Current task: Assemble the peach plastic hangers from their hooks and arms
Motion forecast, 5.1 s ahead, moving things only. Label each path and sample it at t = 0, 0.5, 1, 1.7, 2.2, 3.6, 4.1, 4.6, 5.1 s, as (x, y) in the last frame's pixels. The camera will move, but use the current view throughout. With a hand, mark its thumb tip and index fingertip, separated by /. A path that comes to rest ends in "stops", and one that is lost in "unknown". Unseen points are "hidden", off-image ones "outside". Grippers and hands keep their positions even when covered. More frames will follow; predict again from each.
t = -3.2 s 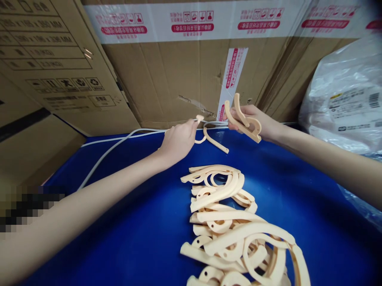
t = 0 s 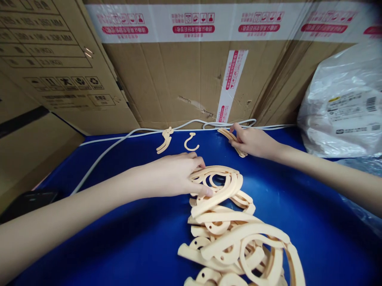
peach hanger arm: (235, 138) (240, 139) (240, 139) (240, 139) (240, 139) (240, 139) (240, 139) (241, 146) (241, 146)
peach hanger arm: (246, 232) (246, 232) (234, 163) (220, 98) (246, 110) (243, 125) (243, 137) (244, 142) (245, 145)
short peach hanger end piece: hidden hidden (223, 172) (218, 121) (181, 135) hidden hidden hidden hidden
peach hanger hook: (247, 254) (247, 254) (242, 202) (230, 137) (318, 93) hidden hidden hidden (214, 129)
peach hanger arm: (295, 266) (295, 266) (297, 237) (247, 155) (266, 150) (189, 132) (197, 136) (205, 137) (229, 130)
short peach hanger end piece: hidden hidden hidden (231, 162) (277, 162) hidden hidden hidden (224, 142)
left hand: (217, 192)/(205, 173) (206, 188)/(208, 176) (205, 182)/(216, 174) (208, 102)/(208, 114) (183, 123)/(176, 132) (201, 137)/(200, 137) (193, 142)/(194, 140) (205, 144)/(203, 141) (216, 111)/(215, 124)
right hand: (229, 141)/(231, 135) (240, 207)/(254, 196) (248, 174)/(257, 178) (227, 104)/(225, 100) (237, 103)/(232, 112) (238, 121)/(232, 128) (233, 133)/(243, 131) (234, 141)/(242, 135) (219, 115)/(221, 129)

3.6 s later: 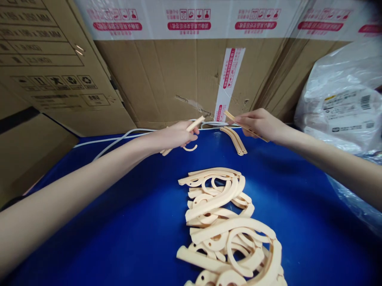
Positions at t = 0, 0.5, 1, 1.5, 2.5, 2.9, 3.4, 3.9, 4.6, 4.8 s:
peach hanger arm: (242, 125) (241, 137) (242, 141) (245, 143) stops
peach hanger hook: hidden hidden hidden (212, 129) (210, 145) stops
peach hanger arm: (187, 133) (195, 136) (203, 137) (228, 130) (242, 105) (220, 122) (257, 111) (250, 139) (249, 143) (249, 143)
short peach hanger end piece: hidden hidden hidden (222, 143) (204, 139) (199, 142) (173, 141) (174, 139) (174, 139) hidden
peach hanger arm: (207, 174) (207, 174) (207, 174) (207, 174) (207, 174) (207, 174) (207, 174) (207, 174) (211, 172) (210, 149)
short peach hanger end piece: hidden hidden hidden hidden hidden hidden hidden hidden (202, 178) (203, 157)
peach hanger hook: hidden hidden hidden hidden hidden hidden (210, 185) (210, 185) (216, 183) (213, 175)
peach hanger arm: (215, 203) (215, 203) (215, 203) (215, 203) (215, 203) (215, 203) (215, 203) (215, 203) (223, 203) (218, 204)
left hand: (199, 137)/(198, 137) (191, 142)/(192, 140) (203, 144)/(201, 141) (214, 111)/(213, 124) (212, 111)/(214, 132) (210, 122)/(212, 129) (177, 129)/(176, 134) (196, 192)/(198, 176) (202, 176)/(206, 164) (211, 155)/(212, 149)
right hand: (236, 121)/(230, 128) (231, 133)/(242, 131) (232, 140)/(240, 134) (217, 114)/(219, 129) (251, 101)/(254, 95) (231, 126)/(228, 125) (254, 114)/(254, 113) (256, 143)/(251, 144) (208, 174)/(211, 174) (214, 153)/(218, 158)

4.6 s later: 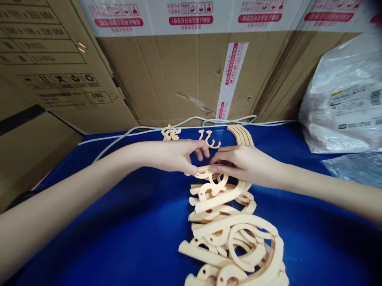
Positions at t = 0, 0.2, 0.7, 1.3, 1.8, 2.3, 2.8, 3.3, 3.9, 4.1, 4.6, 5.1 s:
peach hanger arm: (212, 168) (211, 145) (226, 119) (254, 117) (298, 65) (248, 110) (232, 125) (258, 132) (254, 136) (254, 136) stops
short peach hanger end piece: (203, 174) (204, 153) (209, 132) (174, 144) stops
peach hanger hook: (217, 180) (215, 172) (253, 153) (352, 104) (271, 109) (208, 105) (205, 137) (199, 140) (200, 116) (231, 85) (212, 116) (215, 138)
peach hanger arm: (224, 199) (219, 199) (294, 204) (277, 161) (232, 109) (198, 105) (193, 126) (190, 128) (188, 116) (225, 108) (249, 96) (266, 117)
short peach hanger end piece: hidden hidden (342, 269) (320, 210) (199, 173) (187, 151) (166, 167) (160, 169) (155, 167) (190, 147) (296, 163) (328, 159)
left hand: (203, 173)/(208, 160) (212, 151)/(213, 146) (209, 104)/(203, 121) (182, 132)/(171, 136) (236, 118)/(239, 132) (204, 117)/(204, 118) (207, 141)/(201, 145) (199, 143)/(182, 142) (203, 106)/(203, 125) (229, 97)/(234, 114) (219, 93)/(218, 103) (215, 129)/(211, 141)
right hand: (210, 170)/(212, 171) (215, 149)/(219, 155) (223, 116)/(224, 121) (239, 105)/(234, 114) (293, 67)/(300, 61) (253, 107)/(250, 108) (234, 131)/(233, 128) (243, 121)/(242, 131) (242, 120)/(246, 125) (227, 94)/(221, 121) (240, 95)/(236, 103) (245, 105)/(240, 112)

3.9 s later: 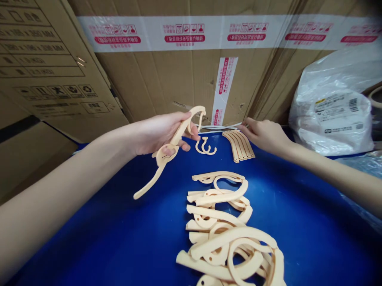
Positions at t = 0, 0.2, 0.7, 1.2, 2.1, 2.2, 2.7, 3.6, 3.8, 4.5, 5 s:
peach hanger arm: (248, 141) (246, 143) (240, 147) stops
peach hanger hook: (196, 126) (224, 98) (206, 126) (211, 145) (210, 149) stops
peach hanger arm: (184, 126) (219, 119) (240, 107) (257, 125) (245, 150) (256, 134) (253, 141) (241, 146) stops
short peach hanger end piece: (153, 176) (187, 155) (284, 169) (313, 164) (214, 136) (205, 134) (176, 146) (174, 143) stops
peach hanger arm: (218, 175) (218, 175) (218, 175) (218, 175) (218, 175) (218, 175) (218, 175) (214, 174) (212, 176) (215, 124) (211, 129)
short peach hanger end piece: hidden hidden hidden hidden hidden hidden (206, 180) (206, 180) (207, 180) (197, 150) (193, 145)
peach hanger hook: (222, 185) (222, 185) (222, 185) (222, 185) (222, 185) (222, 185) (222, 185) hidden hidden (227, 165) (253, 175)
peach hanger arm: (224, 197) (224, 197) (224, 197) (224, 197) (224, 197) (224, 197) (224, 197) (224, 197) (222, 195) (235, 176) (280, 167)
short peach hanger end piece: hidden hidden hidden hidden hidden hidden hidden hidden hidden (224, 178) (292, 177)
left hand: (198, 116)/(199, 133) (222, 107)/(227, 123) (213, 104)/(212, 113) (211, 136)/(207, 147) (213, 134)/(215, 144) (203, 132)/(204, 143) (182, 149)/(183, 138) (199, 150)/(198, 136) (207, 174)/(198, 162) (209, 126)/(207, 137) (200, 128)/(196, 134)
right hand: (236, 127)/(240, 131) (219, 106)/(216, 129) (232, 106)/(229, 112) (238, 113)/(233, 120) (226, 133)/(226, 143) (240, 117)/(236, 129) (256, 145)/(253, 144) (220, 175)/(217, 169) (217, 171)/(217, 173) (225, 130)/(220, 129) (218, 133)/(219, 132)

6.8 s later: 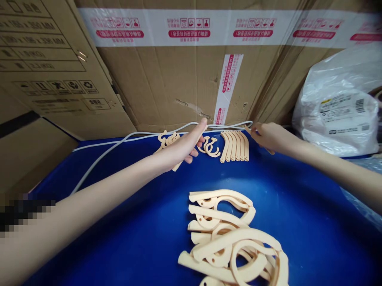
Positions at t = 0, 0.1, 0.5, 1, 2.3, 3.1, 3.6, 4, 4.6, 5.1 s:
peach hanger arm: (258, 137) (257, 138) (250, 145) stops
peach hanger hook: (201, 145) (201, 145) (203, 140) (213, 121) (194, 149) stops
peach hanger arm: (186, 155) (189, 157) (206, 153) (234, 121) (222, 145) (221, 120) (257, 121) (258, 142) (253, 146) (253, 148)
short peach hanger end piece: hidden hidden (198, 161) (258, 138) (257, 181) (204, 137) (181, 148) (181, 150) (185, 150) (185, 150)
peach hanger arm: (234, 237) (234, 237) (234, 237) (234, 237) (234, 237) (234, 237) (234, 237) (234, 237) (234, 237) (223, 211)
short peach hanger end piece: hidden hidden hidden hidden hidden hidden hidden hidden (221, 259) (217, 221)
peach hanger arm with hook: hidden hidden hidden hidden hidden hidden hidden hidden (287, 274) (281, 268)
left hand: (210, 129)/(203, 142) (211, 125)/(202, 143) (211, 130)/(210, 141) (217, 117)/(208, 132) (193, 142)/(189, 146) (212, 118)/(215, 130) (182, 136)/(179, 139) (185, 137)/(177, 135) (195, 207)/(194, 197) (210, 178)/(207, 182)
right hand: (251, 131)/(253, 138) (248, 133)/(251, 137) (248, 135)/(246, 132) (233, 124)/(231, 127) (215, 133)/(211, 143) (222, 126)/(222, 127) (253, 124)/(253, 122) (262, 151)/(253, 154) (256, 149)/(251, 147) (232, 215)/(236, 216)

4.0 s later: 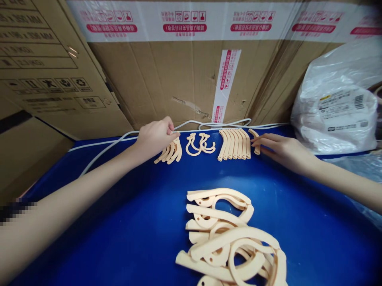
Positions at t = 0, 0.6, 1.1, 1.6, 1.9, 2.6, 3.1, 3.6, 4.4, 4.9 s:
peach hanger arm: (255, 140) (251, 144) (250, 146) hidden hidden hidden hidden hidden hidden hidden
peach hanger arm: (230, 235) (230, 235) (221, 210) (227, 138) (217, 123) (257, 105) (230, 127) (233, 143) (226, 132) (225, 132)
short peach hanger end piece: hidden (218, 258) (215, 220) (202, 160) (189, 146) (181, 153) hidden hidden hidden hidden
peach hanger arm with hook: hidden (284, 272) (279, 266) (261, 229) (273, 180) (244, 156) (192, 138) (188, 140) (174, 151) (178, 152)
left hand: (182, 136)/(173, 134) (192, 206)/(192, 196) (207, 177)/(204, 181) (206, 129)/(201, 143) (196, 111)/(186, 128) (192, 117)/(195, 135) (213, 144)/(222, 128) (202, 155)/(211, 141) (193, 126)/(190, 139) (197, 129)/(194, 141)
right hand: (260, 148)/(251, 152) (254, 147)/(249, 145) (230, 214)/(233, 215) (224, 139)/(221, 134) (218, 121)/(218, 131) (253, 91)/(246, 91) (230, 127)/(229, 121) (215, 132)/(217, 144) (223, 132)/(225, 128) (222, 132)/(224, 128)

